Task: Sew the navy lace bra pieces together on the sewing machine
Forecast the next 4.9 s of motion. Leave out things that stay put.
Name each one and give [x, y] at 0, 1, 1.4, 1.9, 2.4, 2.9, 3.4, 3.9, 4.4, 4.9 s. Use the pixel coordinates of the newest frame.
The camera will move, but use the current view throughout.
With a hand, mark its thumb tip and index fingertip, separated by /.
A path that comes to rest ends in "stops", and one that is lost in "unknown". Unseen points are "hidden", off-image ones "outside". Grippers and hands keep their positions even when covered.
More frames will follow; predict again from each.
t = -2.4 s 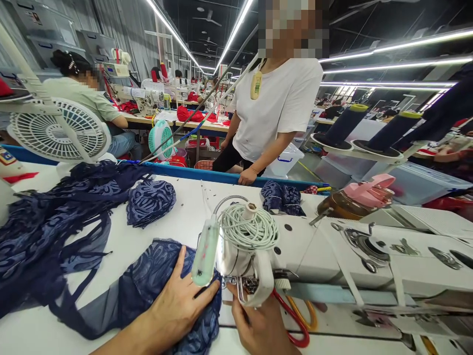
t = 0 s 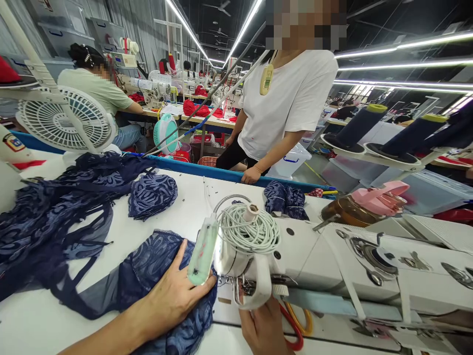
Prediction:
navy lace bra: [154, 271] [154, 278] [155, 282] [155, 280] [152, 275] [151, 273] [155, 275] [153, 273] [150, 279] [147, 281]
right hand: [247, 298]/[231, 288] [238, 292]/[227, 292] [232, 301]/[222, 297] [221, 309]/[215, 312] [231, 297]/[219, 290] [219, 304]/[210, 295] [217, 310]/[213, 308] [209, 321]/[209, 310] [225, 292]/[215, 282] [255, 307]/[254, 317]

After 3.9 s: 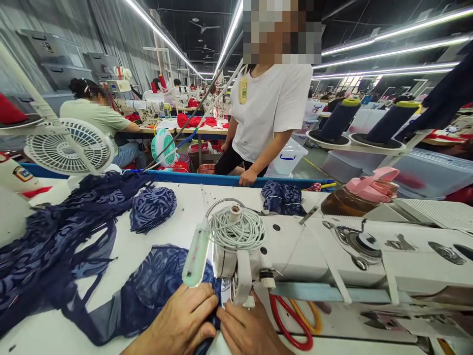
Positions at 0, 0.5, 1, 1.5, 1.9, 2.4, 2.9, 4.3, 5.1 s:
navy lace bra: [155, 283] [154, 290] [151, 292] [159, 293] [155, 288] [154, 283] [153, 286] [160, 290] [160, 291]
awl with brown handle: [319, 302] [319, 302] [319, 302] [285, 305] [254, 307] [223, 295] [227, 300] hidden hidden
left hand: [219, 335]/[221, 308] [219, 332]/[220, 307] outside/[218, 312] [218, 326]/[221, 310] [205, 282]/[207, 288] [208, 286]/[210, 290] [207, 300]/[211, 302] [225, 343]/[220, 319] [224, 343]/[221, 319]
right hand: [215, 328]/[214, 317] [228, 296]/[217, 287] [258, 308]/[259, 319] [301, 285]/[307, 300] [272, 329]/[253, 305] [234, 312]/[221, 304] [246, 324]/[230, 295] [251, 322]/[228, 297] [250, 322]/[229, 297]

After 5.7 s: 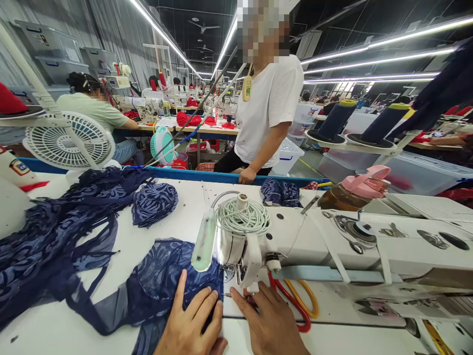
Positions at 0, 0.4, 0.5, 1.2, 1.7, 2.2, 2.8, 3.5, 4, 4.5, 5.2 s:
navy lace bra: [166, 281] [166, 280] [166, 280] [166, 280] [166, 282] [165, 286] [164, 288] [167, 290] [173, 296] [164, 293] [169, 304]
left hand: [230, 328]/[225, 306] [229, 328]/[224, 306] [229, 327]/[224, 306] [229, 327]/[224, 306] [229, 327]/[226, 306] [230, 335]/[228, 311] [194, 336]/[217, 319] [200, 322]/[210, 338] outside outside outside
right hand: [253, 311]/[231, 288] [253, 308]/[231, 287] [254, 309]/[231, 288] [254, 312]/[231, 291] [253, 313]/[230, 289] [268, 297]/[247, 274] [231, 297]/[223, 299] [222, 302]/[224, 315] [246, 313]/[229, 304] [205, 319]/[187, 325] [219, 330]/[191, 324]

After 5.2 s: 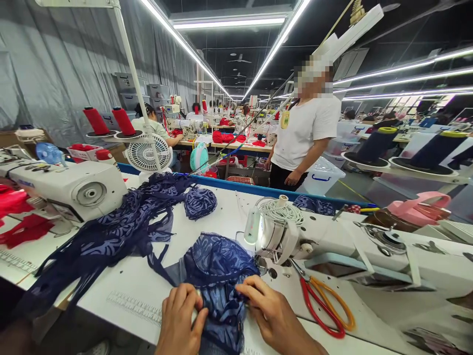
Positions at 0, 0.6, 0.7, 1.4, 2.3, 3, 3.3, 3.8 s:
navy lace bra: [217, 276] [211, 263] [210, 262] [210, 261] [211, 263] [213, 261] [220, 254] [218, 254]
awl with brown handle: hidden hidden hidden hidden [243, 301] [249, 308] [252, 314] hidden
left hand: [199, 308]/[199, 312] [188, 267]/[184, 268] [186, 276]/[183, 272] [190, 276]/[204, 281] [183, 285]/[195, 289] [205, 286]/[212, 276] [229, 281]/[240, 284] [220, 281]/[227, 294]
right hand: [257, 304]/[235, 293] [238, 269]/[230, 257] [237, 279]/[228, 270] [226, 278]/[219, 278] [240, 280]/[234, 282] [248, 285]/[239, 285] [247, 288]/[242, 287] [247, 282]/[246, 285]

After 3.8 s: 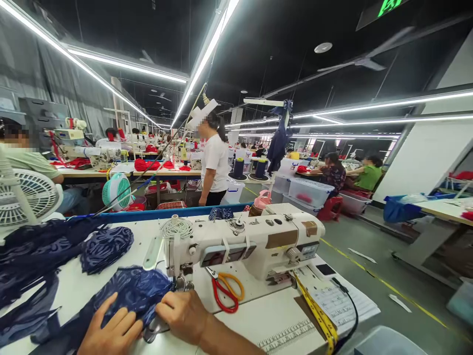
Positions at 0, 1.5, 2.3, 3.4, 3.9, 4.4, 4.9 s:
navy lace bra: [127, 296] [121, 300] [122, 300] [119, 297] [122, 290] [122, 284] [126, 280]
left hand: [126, 327]/[137, 337] [152, 317]/[158, 326] [167, 308]/[171, 313] [174, 322]/[175, 296] [173, 312]/[175, 289] [169, 314]/[174, 290] [167, 314]/[174, 290]
right hand: [164, 310]/[163, 314] [189, 304]/[178, 304] [183, 315]/[174, 315] [182, 313]/[172, 309] [185, 308]/[173, 298] [186, 304]/[174, 297] [188, 296]/[175, 291]

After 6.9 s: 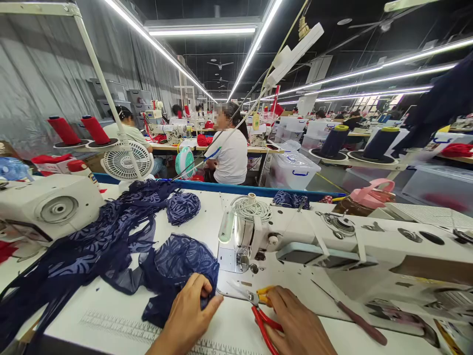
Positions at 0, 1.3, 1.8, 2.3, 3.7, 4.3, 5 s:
navy lace bra: [177, 268] [172, 281] [195, 323] outside [230, 298] stops
scissors with red and yellow handles: [262, 308] [303, 294] [312, 297] stops
left hand: [216, 292]/[211, 296] [162, 325]/[181, 316] unknown
right hand: [272, 315]/[263, 304] [312, 295]/[304, 293] unknown

